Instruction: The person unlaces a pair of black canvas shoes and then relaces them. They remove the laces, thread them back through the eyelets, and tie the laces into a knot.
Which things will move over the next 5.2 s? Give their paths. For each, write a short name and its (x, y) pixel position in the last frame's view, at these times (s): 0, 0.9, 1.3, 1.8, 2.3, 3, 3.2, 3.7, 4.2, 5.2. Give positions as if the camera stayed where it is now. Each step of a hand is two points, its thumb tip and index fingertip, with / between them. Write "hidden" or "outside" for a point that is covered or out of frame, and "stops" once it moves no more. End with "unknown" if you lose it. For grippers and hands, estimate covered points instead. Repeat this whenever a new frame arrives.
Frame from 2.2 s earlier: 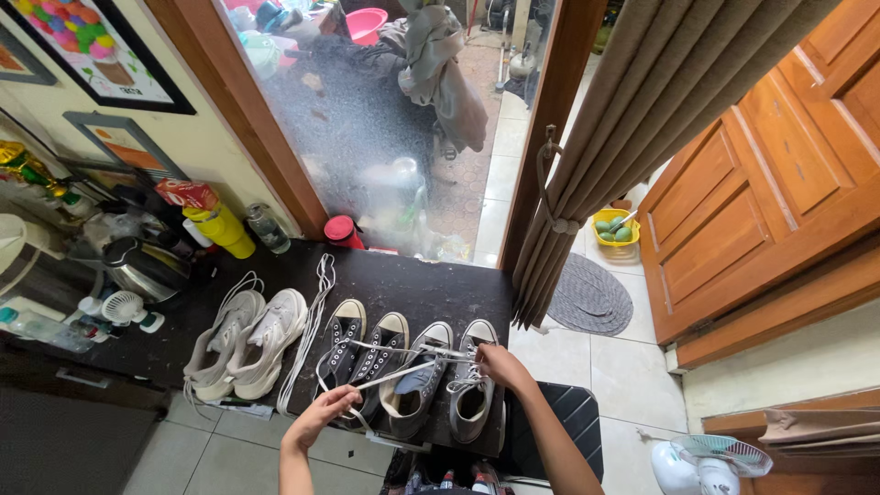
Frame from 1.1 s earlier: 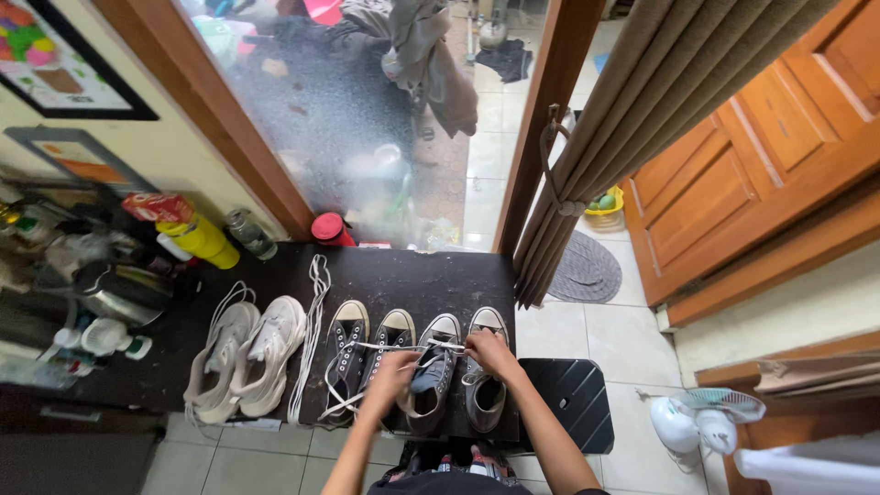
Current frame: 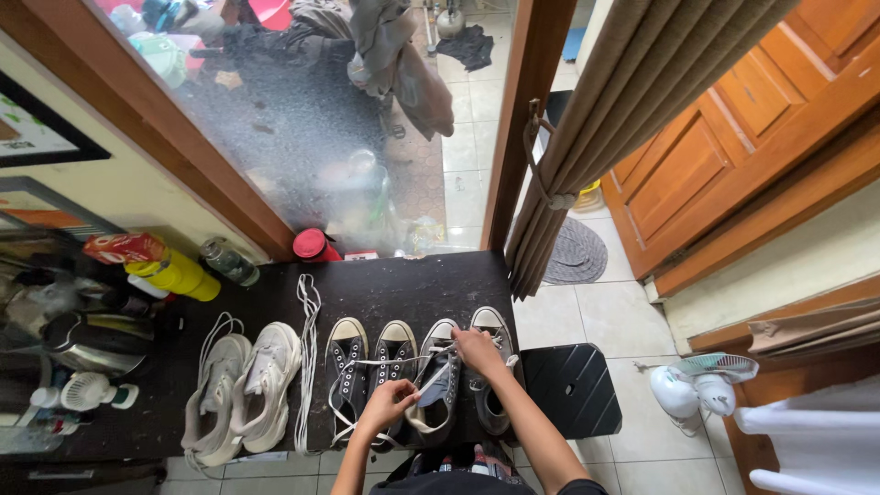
white shoelace: (435, 363) (418, 379) (426, 371) (433, 357) (429, 361) (426, 367) (423, 365) (420, 364) (399, 360) (392, 365)
left hand: (419, 396)/(414, 397) (376, 424)/(372, 423) (382, 405)/(377, 400) (443, 369)/(438, 367) (437, 381)/(433, 381) (419, 373)/(417, 383) (414, 368)/(413, 380) (402, 373)/(402, 385) (339, 363)/(345, 376) (353, 376)/(358, 389)
right hand: (455, 346)/(456, 338) (439, 347)/(443, 346) (447, 348)/(452, 345) (453, 349)/(454, 341) (440, 362)/(459, 346) (448, 371)/(457, 357) (448, 369)/(453, 358) (444, 366)/(455, 352) (452, 363)/(451, 358) (424, 338)/(418, 328)

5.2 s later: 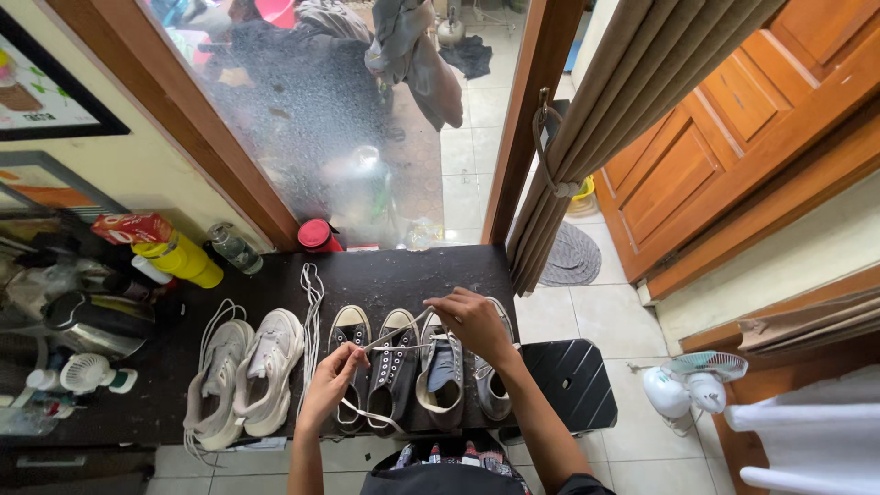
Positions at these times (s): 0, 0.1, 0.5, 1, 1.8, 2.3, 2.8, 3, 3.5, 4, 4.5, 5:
white shoelace: (400, 340) (401, 342) (406, 344) (431, 356) (454, 353) (451, 347) (444, 342) (442, 344) (434, 343) (432, 350) (444, 343) (439, 341)
left hand: (361, 352)/(366, 365) (364, 355)/(368, 366) (363, 374)/(371, 386) (383, 377)/(392, 381) (437, 379)/(440, 384) (416, 383)/(415, 381) (436, 362)/(426, 352) (434, 359)/(429, 353) (433, 355)/(432, 352) (433, 355)/(434, 350) (433, 353)/(431, 350) (424, 340)/(427, 336)
right hand: (433, 311)/(427, 302) (433, 308)/(427, 300) (451, 304)/(443, 296) (475, 359)/(466, 339) (483, 358)/(482, 360) (519, 324)/(515, 320) (492, 333)/(494, 331) (486, 333)/(489, 329) (449, 343)/(452, 342) (436, 354)/(440, 350) (473, 330)/(480, 313) (451, 361)/(461, 358)

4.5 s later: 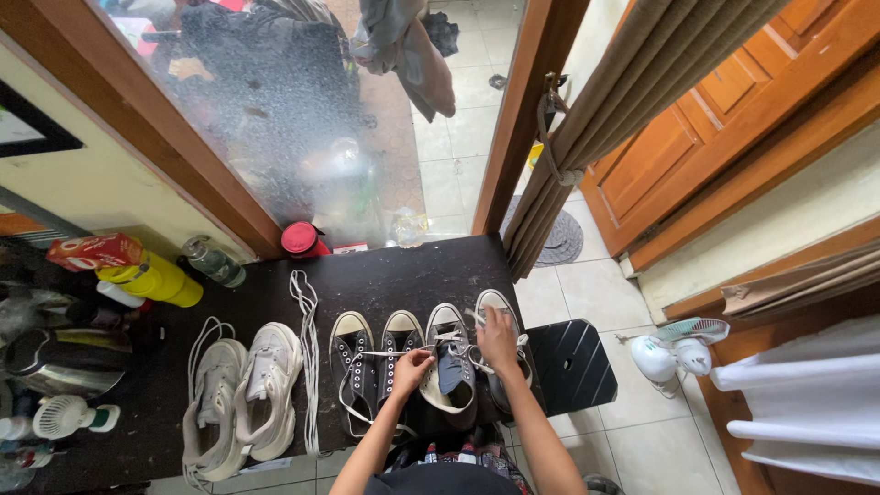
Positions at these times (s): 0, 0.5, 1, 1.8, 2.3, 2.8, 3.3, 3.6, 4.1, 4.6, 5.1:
left hand: (438, 353)/(435, 349) (428, 340)/(429, 335) (414, 339)/(420, 337) (435, 342)/(432, 340) (436, 340)/(434, 344) (435, 344)/(432, 341) (436, 343)/(431, 342) (436, 343)/(433, 346) (437, 339)/(434, 343) (437, 337)/(438, 348) (425, 337)/(427, 352)
right hand: (477, 325)/(483, 307) (456, 358)/(467, 355) (449, 366)/(454, 362) (446, 378)/(451, 371) (444, 380)/(448, 373) (464, 344)/(463, 343) (448, 340)/(446, 334) (440, 342)/(439, 334) (437, 346)/(437, 337) (439, 344)/(441, 335) (460, 365)/(466, 366)

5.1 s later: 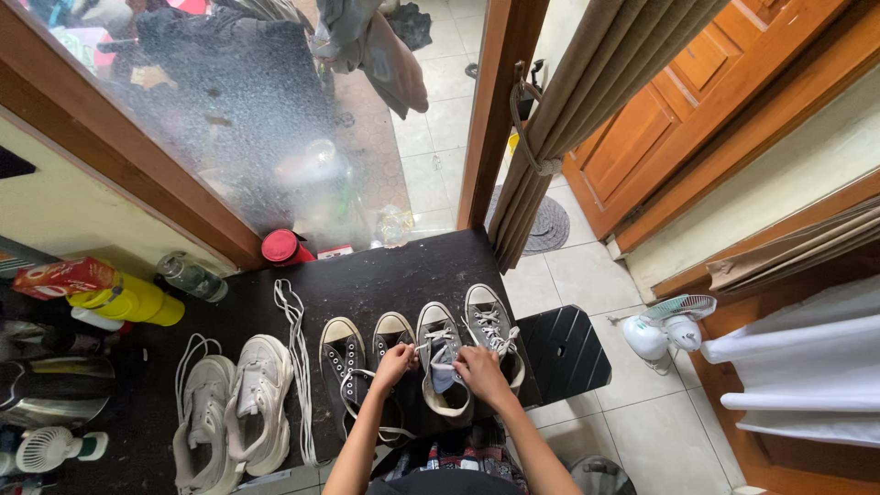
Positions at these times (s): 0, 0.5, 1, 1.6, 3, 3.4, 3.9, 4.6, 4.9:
white shoelace: (435, 342) (432, 353) (433, 355) (439, 369) (468, 344) (458, 348) (441, 347) (437, 343) (431, 350)
left hand: (417, 339)/(421, 354) (417, 359)/(409, 352) (433, 376)/(430, 385) (417, 370)/(422, 382) (420, 385)/(419, 381) (430, 359)/(424, 360) (431, 350)/(431, 350) (422, 342)/(421, 335) (406, 348)/(405, 348)
right hand: (454, 364)/(460, 365) (413, 403)/(421, 396) (420, 411)/(420, 405) (486, 381)/(488, 380) (616, 232)/(601, 228) (506, 304)/(495, 298) (465, 355)/(459, 341) (458, 359)/(460, 353) (437, 384)/(441, 381)

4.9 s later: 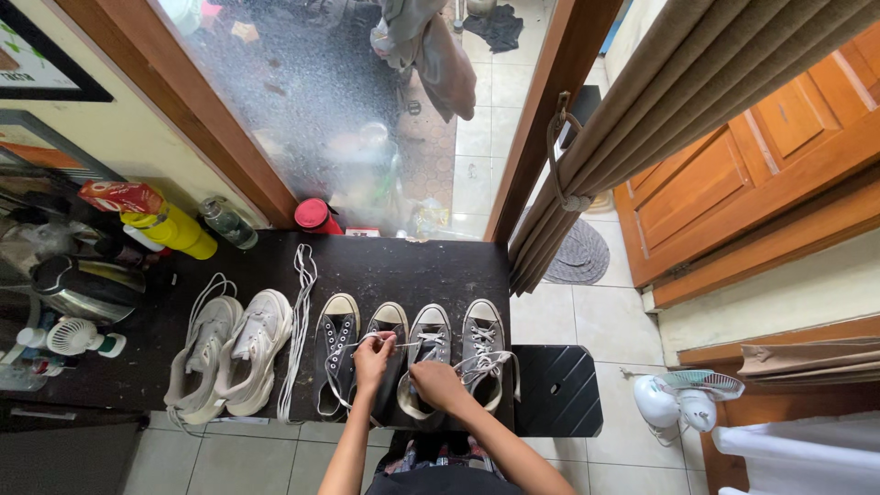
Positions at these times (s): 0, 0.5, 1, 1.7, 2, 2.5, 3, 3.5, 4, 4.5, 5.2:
white shoelace: (417, 344) (420, 346) (436, 365) (442, 350) (442, 346) (430, 357) (432, 356) (427, 346) (415, 348) (419, 338) (414, 340)
left hand: (393, 335)/(393, 334) (406, 368)/(398, 364) (419, 378)/(420, 378) (394, 366)/(395, 370) (391, 361)/(394, 368) (400, 371)/(402, 377) (409, 375)/(416, 370) (418, 357)/(407, 348) (413, 350)/(409, 348) (413, 350)/(407, 337) (408, 346)/(405, 342)
right hand: (411, 378)/(417, 377) (438, 374)/(440, 369) (486, 366)/(487, 366) (558, 333)/(567, 336) (570, 306)/(568, 308) (552, 298)/(548, 304) (461, 339)/(458, 340) (445, 339)/(445, 337) (423, 347)/(423, 343) (428, 340)/(432, 336) (419, 349)/(426, 341)

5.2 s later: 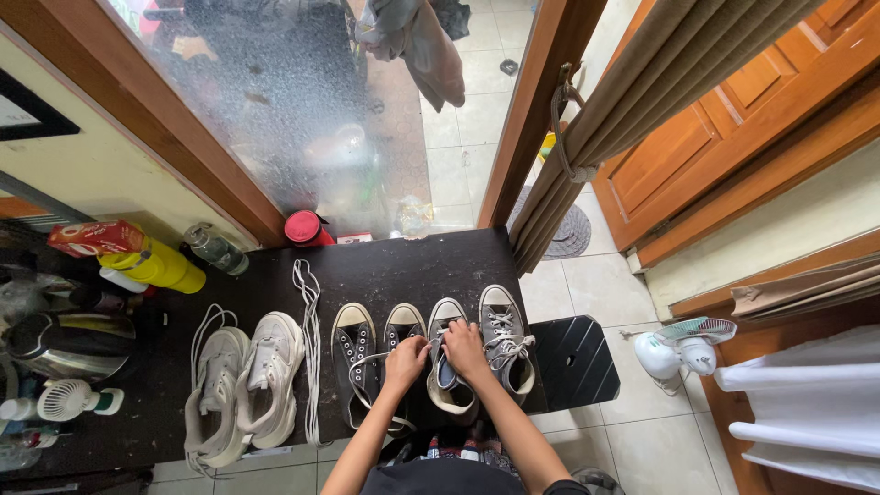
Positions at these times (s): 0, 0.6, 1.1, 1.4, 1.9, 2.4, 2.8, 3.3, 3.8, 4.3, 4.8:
white shoelace: (435, 340) (447, 335) (430, 344) (448, 335) (452, 328) (449, 323) (450, 324) (447, 328) (434, 319) (451, 318) (407, 336)
left hand: (430, 346)/(426, 343) (435, 359)/(428, 358) (431, 359)/(425, 359) (431, 357)/(424, 357) (439, 336)/(438, 333) (430, 294)/(433, 294) (450, 300)/(435, 299) (439, 328)/(437, 333) (426, 279)/(434, 283) (427, 285)/(438, 285) (323, 343)/(323, 352)
right hand: (441, 347)/(446, 339) (468, 324)/(471, 321) (442, 334)/(439, 329) (467, 318)/(473, 322) (466, 321)/(470, 317) (479, 329)/(479, 320) (461, 337)/(461, 320) (456, 325)/(454, 325) (430, 340)/(436, 332) (479, 311)/(476, 317) (474, 328)/(468, 326)

